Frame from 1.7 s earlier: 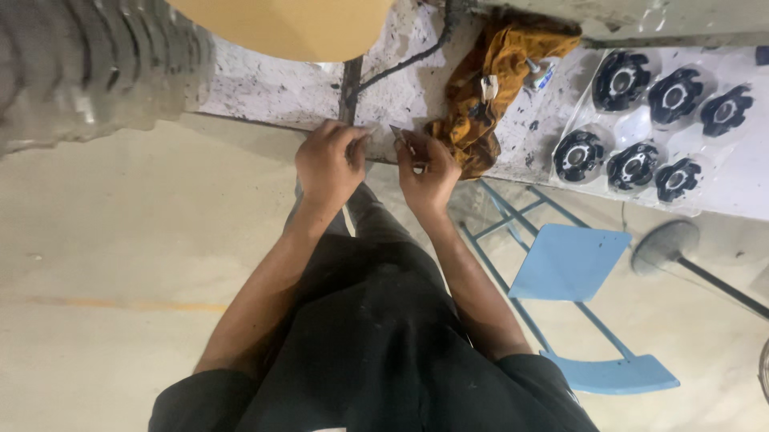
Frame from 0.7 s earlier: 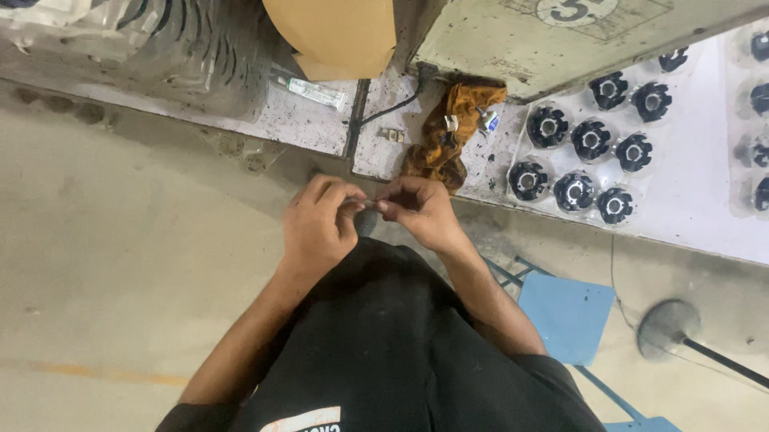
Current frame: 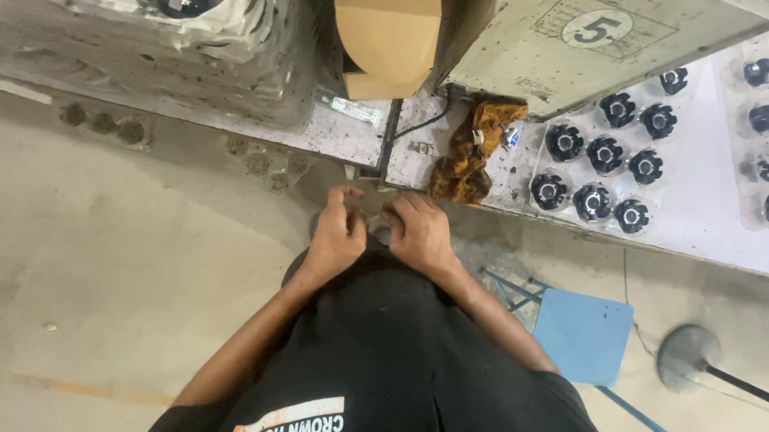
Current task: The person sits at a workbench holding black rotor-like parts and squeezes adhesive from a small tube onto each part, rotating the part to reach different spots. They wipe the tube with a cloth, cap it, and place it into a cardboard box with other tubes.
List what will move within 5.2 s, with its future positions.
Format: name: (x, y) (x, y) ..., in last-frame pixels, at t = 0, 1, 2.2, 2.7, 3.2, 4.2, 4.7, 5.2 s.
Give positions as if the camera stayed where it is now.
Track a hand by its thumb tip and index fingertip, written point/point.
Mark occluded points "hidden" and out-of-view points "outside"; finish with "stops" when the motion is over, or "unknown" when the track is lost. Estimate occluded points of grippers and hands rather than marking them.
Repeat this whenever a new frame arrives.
blue and white adhesive tube: (352, 109) (338, 126) (336, 301) (341, 314) (396, 314) (379, 319) (396, 363) (401, 378)
translucent pointed nozzle: (364, 216) (254, 207) (323, 261) (309, 252) (298, 245) (357, 266) (373, 310) (384, 335)
left hand: (359, 213)/(355, 193) (269, 211)/(263, 217) (330, 275)/(325, 269) (322, 306)/(329, 301) (325, 248)/(325, 251) (362, 270)/(361, 271) (382, 317)/(378, 318) (394, 339)/(383, 342)
right hand: (391, 214)/(390, 209) (340, 132)/(343, 117) (330, 309)/(346, 294) (337, 320)/(333, 314) (386, 313)/(400, 306) (367, 311)/(386, 298) (380, 351)/(401, 337) (392, 372)/(408, 364)

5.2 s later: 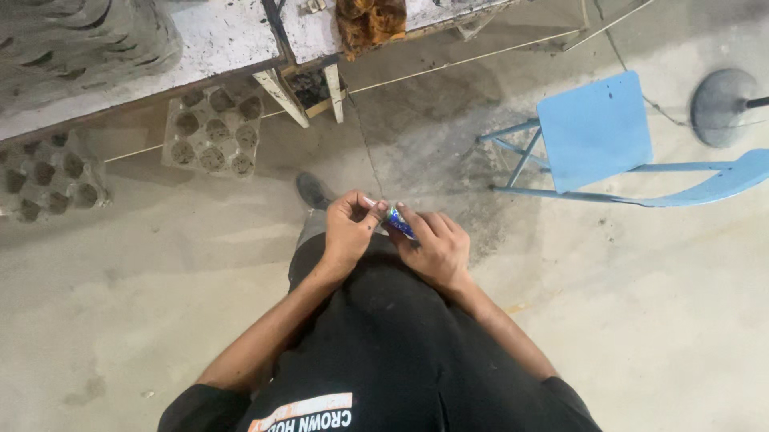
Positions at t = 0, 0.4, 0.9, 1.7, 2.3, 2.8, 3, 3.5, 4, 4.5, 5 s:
blue and white adhesive tube: (400, 222) (423, 222) (423, 231) (330, 132) (283, 69) (321, 85) (367, 67) (320, 43) (236, 21) (237, 29) outside
translucent pointed nozzle: (373, 204) (391, 197) (398, 183) (312, 103) (276, 62) (318, 58) (383, 42) hidden hidden hidden hidden
left hand: (384, 202)/(376, 211) (400, 199)/(400, 199) (402, 188)/(405, 157) (330, 109)/(302, 65) (293, 70)/(260, 35) (324, 67)/(312, 34) (340, 76)/(335, 51) (323, 50)/(318, 45) (247, 32)/(217, 15) (240, 39)/(203, 22) outside
right hand: (393, 226)/(399, 206) (404, 222)/(413, 207) (423, 202)/(398, 209) (348, 116)/(326, 134) (298, 106)/(303, 103) (335, 85)/(316, 104) (372, 83)/(368, 77) (358, 58)/(370, 13) outside outside outside

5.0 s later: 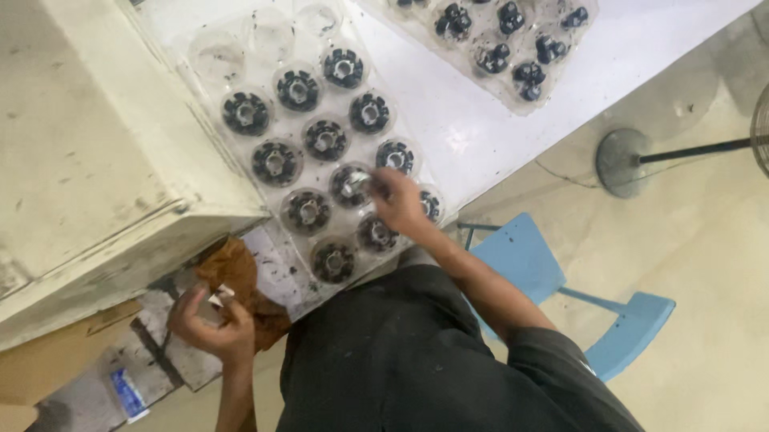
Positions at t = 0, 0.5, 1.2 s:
crumpled used adhesive tube with dark nozzle: (359, 182) outside (577, 20)
left hand: (217, 295)/(199, 291) (472, 124)/(461, 103) (479, 114)/(471, 112)
right hand: (368, 187)/(370, 176) outside/(585, 4) (577, 19)/(576, 25)

